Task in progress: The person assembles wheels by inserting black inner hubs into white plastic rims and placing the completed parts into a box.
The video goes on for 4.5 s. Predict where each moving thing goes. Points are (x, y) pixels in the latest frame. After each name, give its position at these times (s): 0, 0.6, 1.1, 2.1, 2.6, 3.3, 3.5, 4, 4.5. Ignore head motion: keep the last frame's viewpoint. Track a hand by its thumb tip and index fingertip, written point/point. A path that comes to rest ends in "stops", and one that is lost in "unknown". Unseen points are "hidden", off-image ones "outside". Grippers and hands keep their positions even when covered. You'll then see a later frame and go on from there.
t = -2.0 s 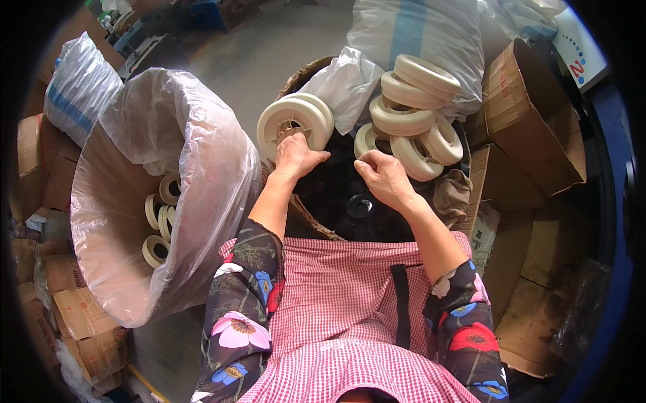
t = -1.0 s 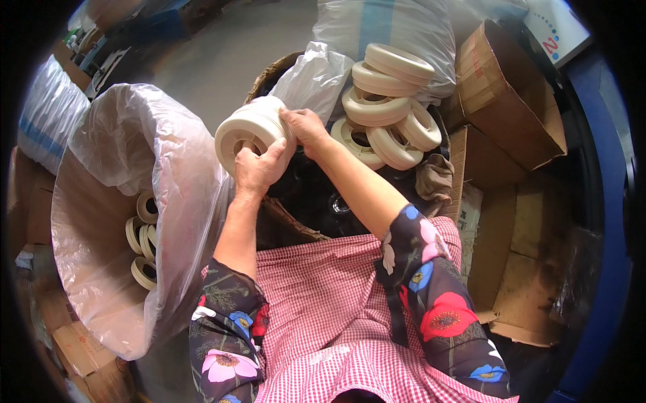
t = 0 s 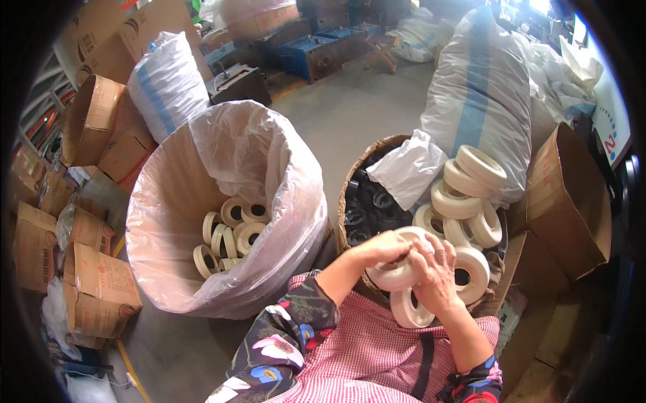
white plastic wheel rim: (401, 259) (400, 259) (416, 238) (416, 242) (421, 242) (182, 214) (223, 259) stops
white plastic wheel rim: (412, 305) (412, 305) (412, 305) (412, 305) (412, 305) (399, 282) (401, 286) (438, 238) (424, 235)
black plastic hub: hidden hidden (404, 227) (406, 232) (408, 234) (178, 211) (220, 257) stops
black plastic hub: hidden hidden hidden hidden hidden hidden hidden (365, 207) (406, 230)
left hand: (410, 246)/(409, 256) (366, 243)/(363, 238) (403, 241)/(397, 233) (416, 246)/(414, 224) (416, 244)/(415, 220) (365, 201)/(368, 200) (362, 227)/(358, 220) (369, 215)/(364, 215) (414, 242)/(407, 213)
right hand: (413, 279)/(410, 255) (407, 281)/(419, 255) (437, 237)/(423, 233) (431, 248)/(428, 225) (431, 239)/(429, 239) (405, 281)/(399, 267) (403, 284)/(406, 268) (432, 234)/(431, 229) (416, 247)/(425, 229)

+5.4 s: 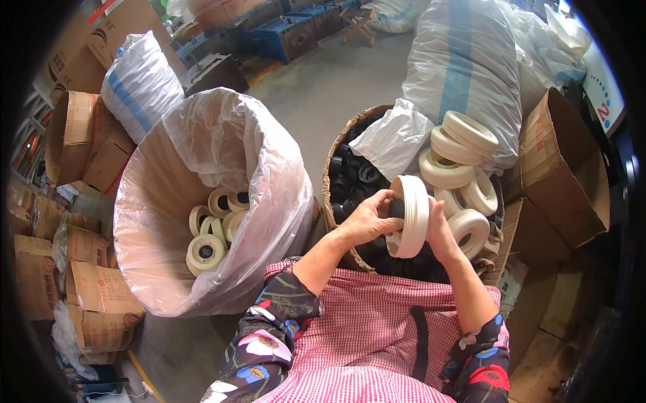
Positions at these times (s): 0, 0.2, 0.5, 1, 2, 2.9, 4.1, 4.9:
white plastic wheel rim: (408, 217) (408, 224) (409, 224) (411, 218) (184, 252) (184, 252) (184, 252) hidden
white plastic wheel rim: (466, 235) (466, 235) (466, 235) (466, 235) (453, 239) (410, 221) (413, 212) (413, 218)
black plastic hub: hidden hidden hidden hidden hidden (344, 205) (400, 203) (397, 211)
left hand: (405, 221)/(401, 198) (405, 218)/(405, 202) (408, 222)/(406, 204) (409, 218)/(404, 197) (396, 237)/(388, 213) (364, 209)/(358, 205) (408, 215)/(406, 191) (408, 221)/(408, 192)
right hand: (433, 201)/(414, 199) (425, 200)/(409, 223) (424, 208)/(414, 207) (425, 204)/(415, 211) (461, 229)/(472, 212) (431, 206)/(434, 215) (421, 211)/(420, 193) (423, 202)/(414, 210)

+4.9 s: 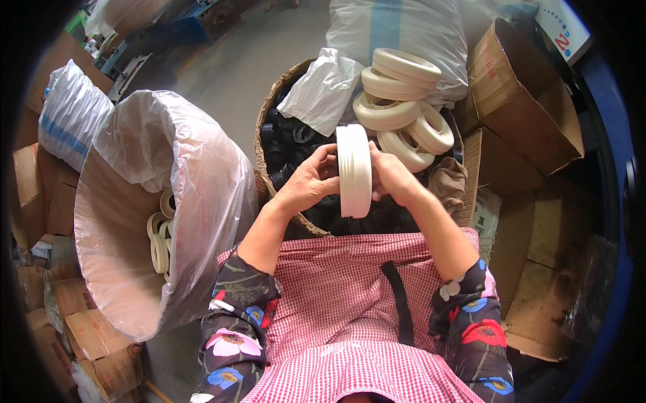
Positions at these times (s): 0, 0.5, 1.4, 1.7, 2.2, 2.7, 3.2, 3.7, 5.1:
white plastic wheel rim: (353, 171) (77, 247) hidden hidden hidden hidden hidden hidden hidden
white plastic wheel rim: (431, 128) (429, 125) (356, 168) (343, 165) (333, 179) (351, 181) (345, 168) (347, 168) (91, 203)
black plastic hub: (336, 167) (74, 242) hidden hidden hidden hidden hidden hidden hidden
black plastic hub: hidden hidden (331, 160) (335, 167) (342, 179) (339, 171) hidden hidden (90, 190)
left hand: (349, 176)/(345, 144) (269, 164)/(277, 161) (344, 179)/(335, 150) (335, 165)/(339, 146) (326, 155)/(347, 163) (347, 174)/(341, 163) (336, 156)/(344, 153) (334, 158)/(351, 154) (254, 146)/(265, 141)
right hand: (365, 150)/(357, 162) (419, 137)/(435, 127) (368, 170)/(355, 154) (354, 206)/(352, 166) (351, 228)/(347, 200) (373, 149)/(350, 168) (363, 178)/(359, 154) (369, 190)/(357, 167) (394, 160)/(409, 147)

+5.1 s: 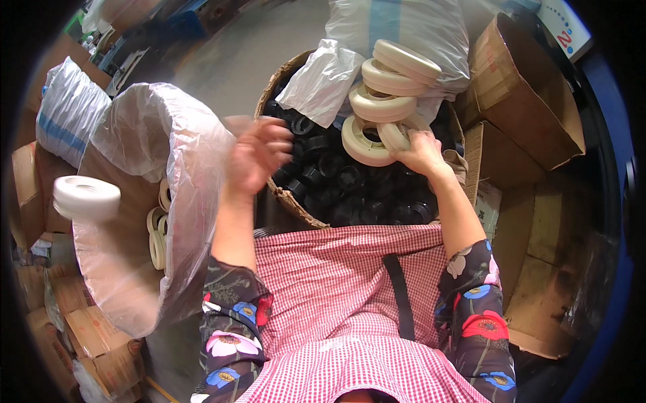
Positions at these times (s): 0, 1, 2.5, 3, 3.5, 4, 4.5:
white plastic wheel rim: (87, 198) (149, 213) (149, 213) (149, 213) hidden hidden hidden
white plastic wheel rim: (403, 135) (369, 152) (352, 171) (112, 148) (151, 202) stops
white plastic wheel rim: (407, 61) (407, 61) (407, 61) (401, 69) (410, 85) (345, 151) (329, 158)
black plastic hub: (86, 185) (148, 211) (148, 211) (148, 211) hidden hidden hidden
black plastic hub: hidden (335, 148) (332, 163) (127, 167) (149, 201) stops
black plastic hub: hidden hidden hidden hidden hidden (332, 147) (315, 166)
left hand: (252, 137)/(263, 132) (317, 143)/(319, 147) (341, 159)/(341, 154) (203, 133)/(224, 119) (340, 205)/(336, 197) (339, 162)/(329, 140) (322, 140)/(341, 145)
right hand: (394, 151)/(409, 138) (381, 148)/(367, 140) (367, 154)/(357, 172) (409, 89)/(431, 69) (401, 108)/(420, 90) (375, 143)/(355, 139) (349, 204)/(341, 159)

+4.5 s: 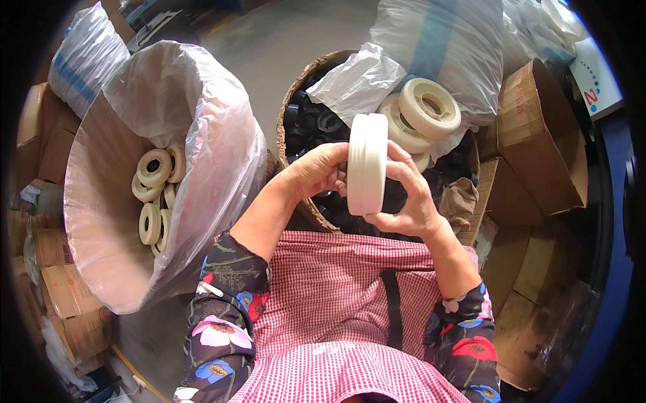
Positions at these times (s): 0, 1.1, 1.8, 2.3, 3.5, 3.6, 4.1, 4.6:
white plastic wheel rim: (367, 164) (374, 173) (366, 185) (386, 181) (385, 175) (384, 177) (377, 174) (117, 132)
black plastic hub: (343, 167) (361, 164) (377, 178) (375, 168) (368, 167) (366, 171) hidden hidden
left hand: (359, 144)/(372, 152) (372, 175)/(356, 145) (354, 163)/(372, 170) (386, 175)/(381, 159) (382, 169)/(381, 155) (378, 167)/(380, 158) (374, 157)/(386, 154) (203, 110)/(218, 118)
right hand: (372, 213)/(376, 168) (404, 157)/(371, 165) (368, 236)/(365, 194) (396, 173)/(391, 163) (391, 183)/(396, 153) (391, 190)/(393, 157) (396, 189)/(386, 176) (432, 126)/(447, 112)

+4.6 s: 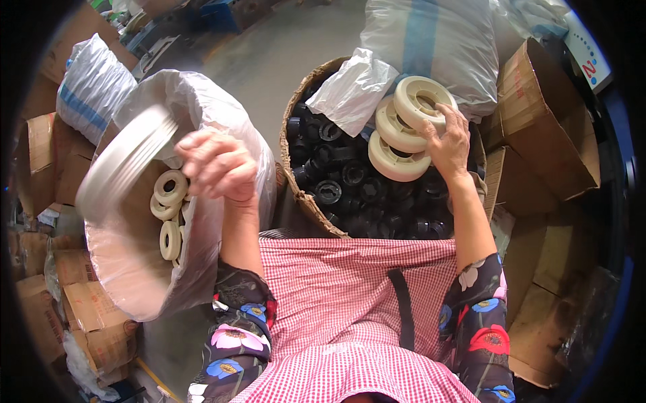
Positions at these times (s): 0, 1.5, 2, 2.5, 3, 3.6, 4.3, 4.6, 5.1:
white plastic wheel rim: (425, 104) (398, 157) (376, 166) (376, 170) (342, 143) hidden hidden hidden hidden
white plastic wheel rim: (403, 126) (403, 126) (403, 126) (403, 126) (403, 126) (408, 129) (366, 168) (354, 166) (354, 180)
black plastic hub: hidden (347, 167) (364, 160) (362, 162) hidden hidden hidden hidden hidden
black plastic hub: hidden hidden hidden hidden hidden hidden (364, 158) (352, 164) (379, 172)
left hand: (201, 137)/(213, 143) (355, 179)/(348, 175) (376, 171)/(370, 141) (374, 170)/(381, 147) (329, 148)/(334, 125) (336, 196)/(331, 186) (368, 172)/(361, 151) (367, 161)/(368, 141) (353, 155)/(381, 153)
right hand: (428, 125)/(441, 108) (401, 167)/(403, 155) (393, 187)/(385, 158) (386, 204)/(393, 150) (405, 157)/(412, 154) (407, 152)/(414, 133) (399, 171)/(383, 154) (380, 202)/(377, 162) (382, 230)/(367, 183)

